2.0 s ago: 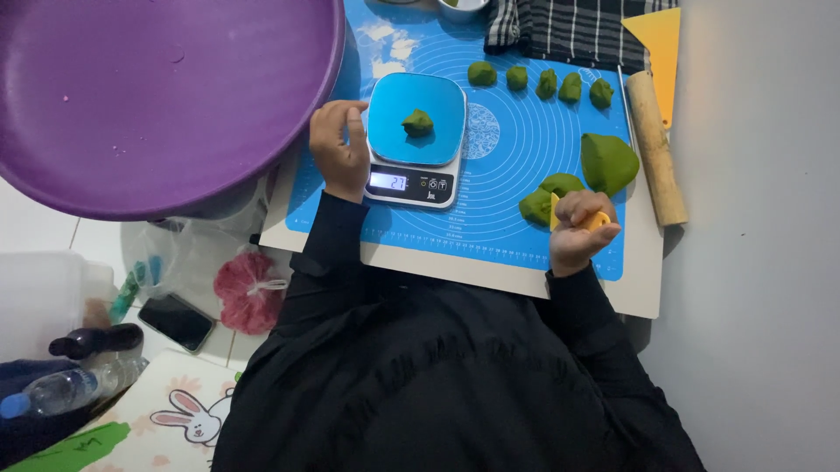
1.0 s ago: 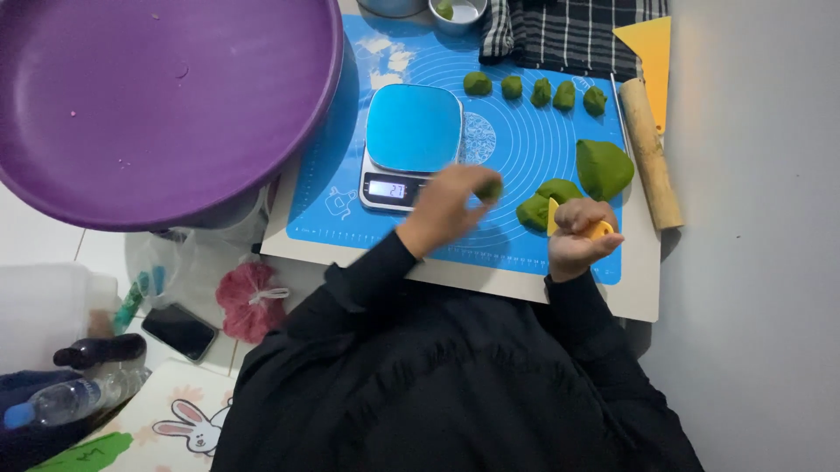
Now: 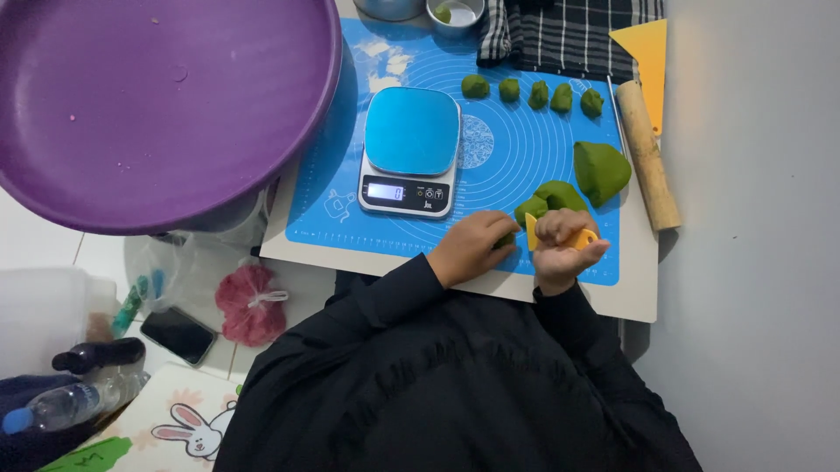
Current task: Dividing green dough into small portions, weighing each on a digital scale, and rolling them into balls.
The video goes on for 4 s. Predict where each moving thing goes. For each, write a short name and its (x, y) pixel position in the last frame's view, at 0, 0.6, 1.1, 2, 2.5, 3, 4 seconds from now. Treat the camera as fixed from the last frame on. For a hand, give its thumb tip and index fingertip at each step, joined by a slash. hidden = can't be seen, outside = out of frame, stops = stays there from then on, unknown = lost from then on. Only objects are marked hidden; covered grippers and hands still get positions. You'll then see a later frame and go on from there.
orange dough scraper: (562, 236) (546, 232) (550, 234) (538, 225) (539, 223) (538, 225) (555, 241)
small green dough piece: (505, 240) (505, 238) hidden hidden (417, 127) (414, 128) (409, 131)
left hand: (514, 246)/(518, 230) (510, 243)/(510, 228) (512, 237)/(511, 235) (509, 239)/(507, 234) (421, 132)/(423, 106) (450, 153)/(451, 126) (514, 235)/(527, 210)
right hand: (613, 244)/(563, 240) (591, 231)/(545, 236) (599, 234)/(549, 235) (568, 217)/(530, 230) (567, 219)/(526, 227) (560, 225)/(521, 232) (597, 252)/(551, 245)

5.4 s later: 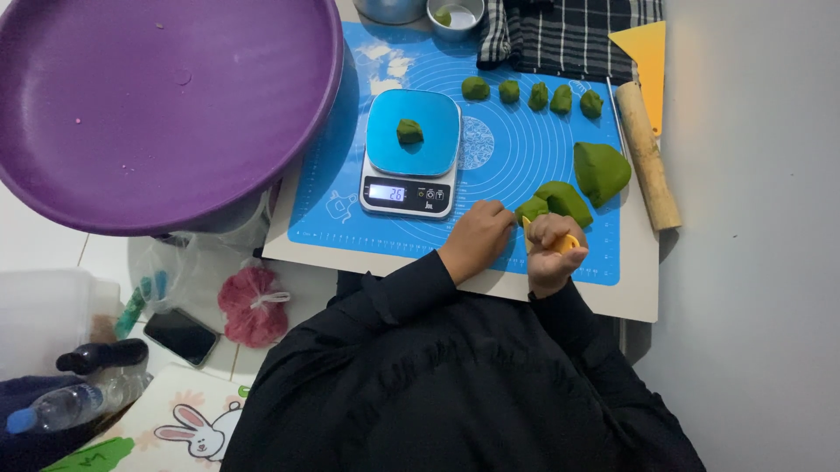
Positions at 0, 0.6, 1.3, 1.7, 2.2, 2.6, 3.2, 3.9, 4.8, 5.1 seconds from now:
orange dough scraper: (553, 240) (554, 239) (605, 222) (601, 220) (601, 222) (601, 222) (604, 225) (602, 223) stops
small green dough piece: (409, 132) (409, 132) (409, 132) (409, 132) (412, 128) (414, 126) (486, 117) (478, 118) stops
left hand: (506, 222)/(510, 224) (505, 222)/(506, 224) (520, 220)/(521, 220) (536, 211)/(534, 212) (452, 133)/(439, 103) (423, 130)/(410, 121) (472, 107)/(491, 96) (454, 113)/(464, 90) (478, 117)/(483, 109) (467, 119)/(474, 116)
right hand: (593, 251)/(548, 245) (599, 251)/(551, 244) (660, 243)/(610, 225) (651, 233)/(603, 221) (651, 232)/(603, 222) (650, 232)/(602, 223) (644, 243)/(595, 227) (639, 240)/(595, 226) stops

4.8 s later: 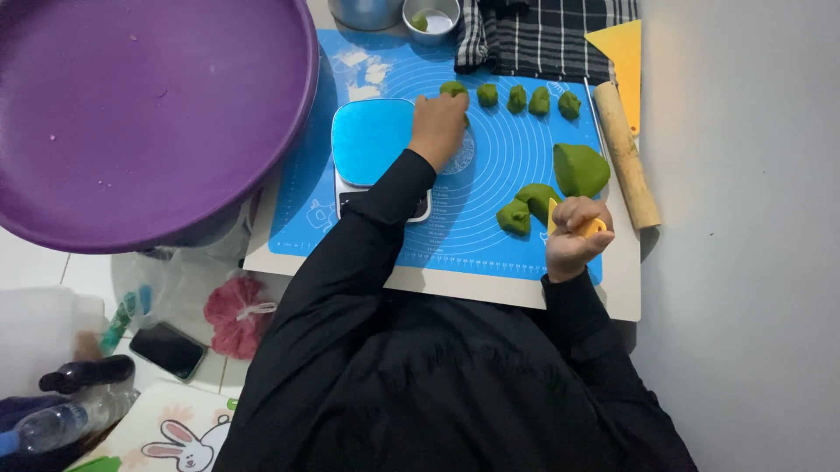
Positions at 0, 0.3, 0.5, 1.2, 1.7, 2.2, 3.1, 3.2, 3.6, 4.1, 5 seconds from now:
orange dough scraper: (576, 223) (575, 222) (578, 222) (577, 220) (553, 219) (543, 218) (538, 199) (530, 193) (538, 196) (535, 196) (568, 198)
small green dough piece: (513, 218) (513, 218) (513, 218) (519, 214) (516, 212) (509, 214) (510, 218) (508, 214) (420, 149) (379, 137) (379, 137)
left hand: (456, 120)/(461, 111) (446, 121)/(453, 118) (465, 125)/(471, 115) (519, 228)/(508, 208) (512, 224)/(507, 210) (514, 219)/(514, 209) (507, 224)/(506, 209) (508, 222)/(506, 208) (429, 159)/(426, 146) (425, 163)/(423, 134) (531, 225)/(509, 202)
right hand: (620, 235)/(574, 226) (618, 233)/(574, 226) (623, 239)/(575, 225) (624, 233)/(578, 222) (603, 225)/(555, 221) (584, 225)/(541, 222) (559, 187)/(533, 207) (551, 179)/(529, 204) (579, 164)/(541, 192) (581, 167)/(539, 191) (632, 185)/(583, 193)

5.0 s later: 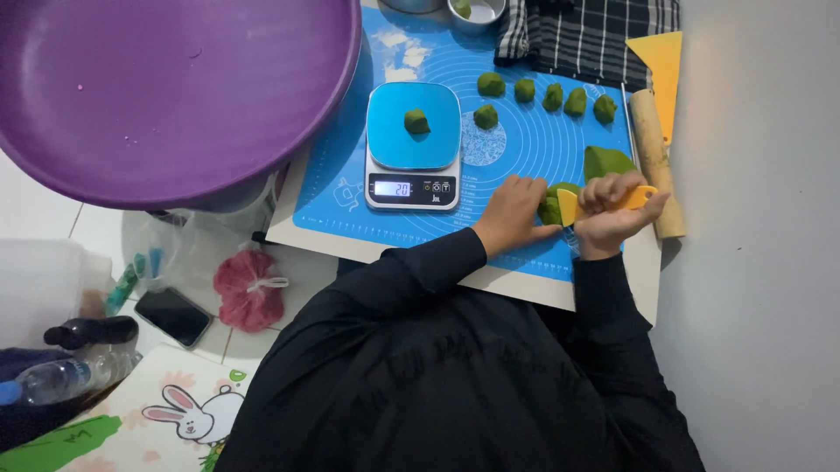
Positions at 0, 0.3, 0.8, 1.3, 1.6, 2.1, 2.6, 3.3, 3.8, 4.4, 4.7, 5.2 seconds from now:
orange dough scraper: (601, 202) (600, 203) (585, 205) (573, 203) (568, 198) (568, 192) (563, 198) (566, 204) (555, 199) stops
left hand: (558, 225)/(539, 200) (546, 213)/(535, 212) (535, 206)/(529, 206) (527, 206)/(524, 206) (530, 205)/(525, 206) (529, 210)/(525, 205) (510, 168)/(516, 156) (527, 212)/(522, 214) (509, 187)/(513, 176) (414, 133)/(425, 97) (370, 129)/(374, 81) (391, 129)/(394, 92)
right hand: (669, 194)/(616, 198) (667, 196)/(615, 203) (648, 196)/(596, 207) (627, 191)/(577, 204) (606, 180)/(562, 202) (605, 169)/(563, 193) (615, 170)/(566, 193) (623, 187)/(574, 201) (603, 177)/(557, 196) (597, 182)/(557, 197) stops

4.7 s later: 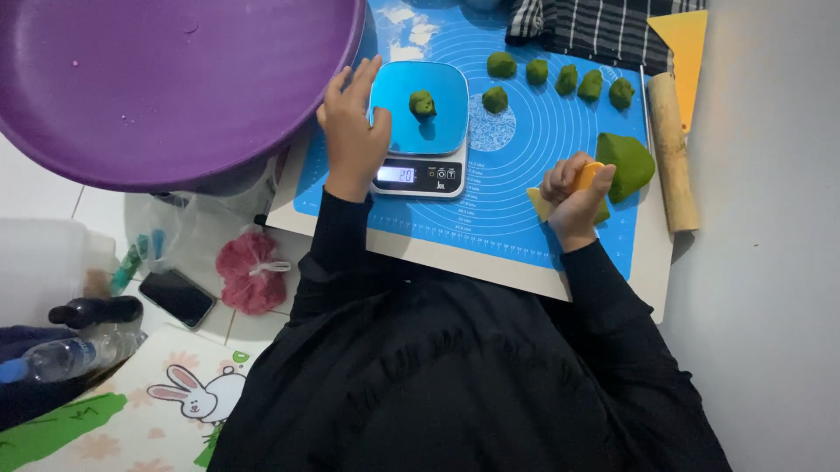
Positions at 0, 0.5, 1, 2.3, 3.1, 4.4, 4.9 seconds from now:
orange dough scraper: (564, 189) (565, 189) (566, 190) (569, 191) (568, 192) (583, 193) (605, 190)
small green dough piece: (421, 105) (421, 105) (422, 105) (455, 92) (512, 159) (537, 109) (537, 109)
left hand: (375, 110)/(381, 58) (398, 111)/(401, 71) (428, 115)/(415, 69) (471, 84)/(472, 77) (531, 167)/(531, 131) (524, 193)/(555, 167) (564, 127)/(536, 91)
right hand: (612, 173)/(569, 186) (614, 174)/(569, 185) (613, 173)/(568, 187) (620, 165)/(569, 185) (620, 167)/(566, 186) (637, 183)/(573, 191) (670, 181)/(611, 187)

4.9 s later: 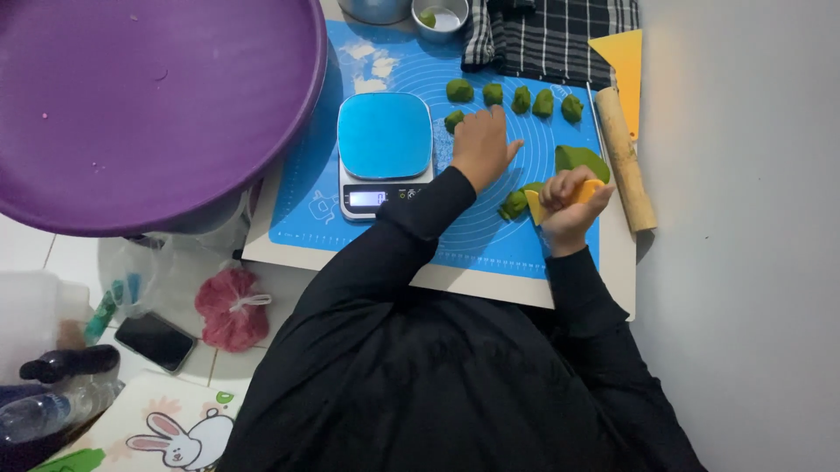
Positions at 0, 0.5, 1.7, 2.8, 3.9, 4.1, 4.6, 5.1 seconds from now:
orange dough scraper: (562, 198) (561, 201) (580, 200) (546, 183) stops
small green dough piece: (513, 205) (513, 205) (526, 201) (520, 215) (393, 139) (395, 142) (399, 147) (399, 147)
left hand: (521, 143)/(491, 112) (494, 127)/(502, 112) (518, 211)/(523, 204) (515, 223)/(518, 209) (401, 141)/(398, 124) (436, 153)/(427, 130) (514, 255)/(519, 231) (511, 248)/(517, 232)
right hand: (617, 184)/(567, 194) (607, 193)/(558, 200) (638, 195)/(585, 195) (571, 170)/(533, 188) (581, 171)/(538, 185) (577, 172)/(536, 185) stops

